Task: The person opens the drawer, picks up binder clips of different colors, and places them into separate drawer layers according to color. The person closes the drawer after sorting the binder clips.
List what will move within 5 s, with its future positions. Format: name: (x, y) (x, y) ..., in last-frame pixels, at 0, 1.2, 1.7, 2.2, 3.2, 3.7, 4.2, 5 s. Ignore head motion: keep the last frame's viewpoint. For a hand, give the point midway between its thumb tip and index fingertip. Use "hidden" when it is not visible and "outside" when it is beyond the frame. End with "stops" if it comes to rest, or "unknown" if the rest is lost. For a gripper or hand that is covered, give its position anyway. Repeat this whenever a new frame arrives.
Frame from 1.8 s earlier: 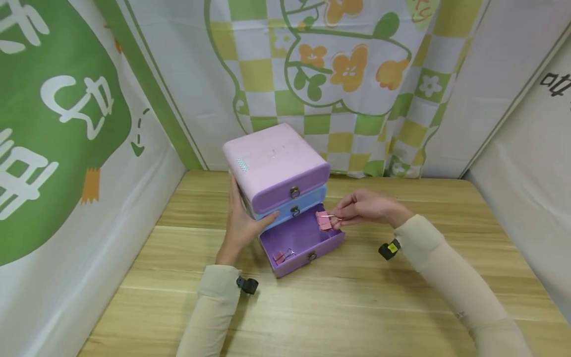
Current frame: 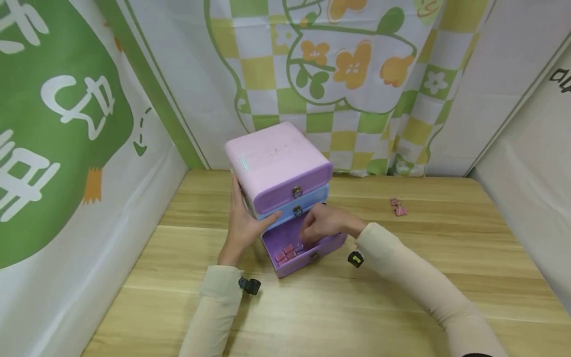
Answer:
medium pink binder clip: (401, 211) (401, 211) (401, 211) (391, 212) (373, 215) (345, 214) (311, 231) (298, 248)
right hand: (293, 237) (389, 196) (392, 204) (385, 212) (367, 209) (339, 211) (308, 226) (293, 243)

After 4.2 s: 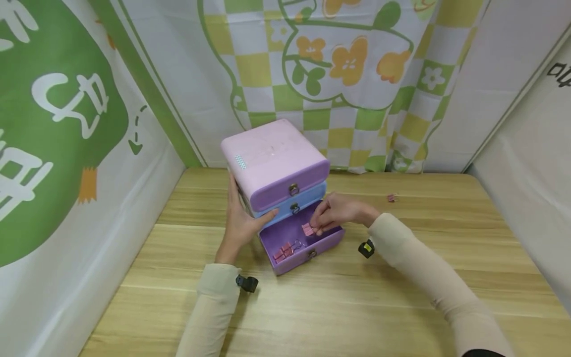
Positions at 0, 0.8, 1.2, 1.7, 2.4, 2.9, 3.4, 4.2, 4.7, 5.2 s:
medium pink binder clip: (309, 229) (294, 246) stops
small pink binder clip: (392, 197) (392, 197) (392, 197) (392, 197) (392, 197) (392, 199) (377, 201) (329, 214) (311, 232) (303, 237)
right hand: (305, 224) (291, 241) (299, 230) (338, 201) (390, 185) (387, 191) (371, 193) (325, 207) (306, 222) (298, 229)

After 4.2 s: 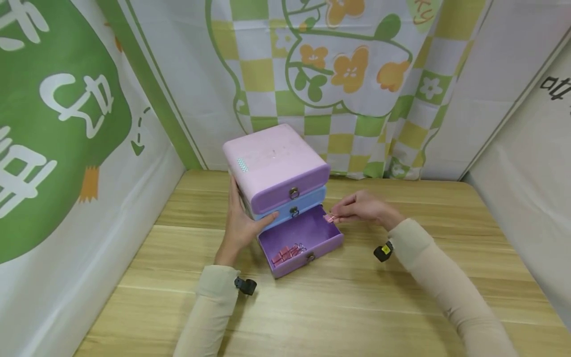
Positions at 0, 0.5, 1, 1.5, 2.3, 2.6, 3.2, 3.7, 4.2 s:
small pink binder clip: (329, 217) (311, 235) (303, 240) (300, 240) (300, 240) (300, 240) (300, 240) hidden hidden
purple drawer with metal latch: (301, 242) (301, 242) (301, 242) (301, 242) (301, 242) (301, 242) (296, 235) (292, 227) (290, 225)
right hand: (324, 210) (306, 225) (298, 232) (305, 220) (310, 264) (302, 264) (293, 248) (285, 234) (282, 226)

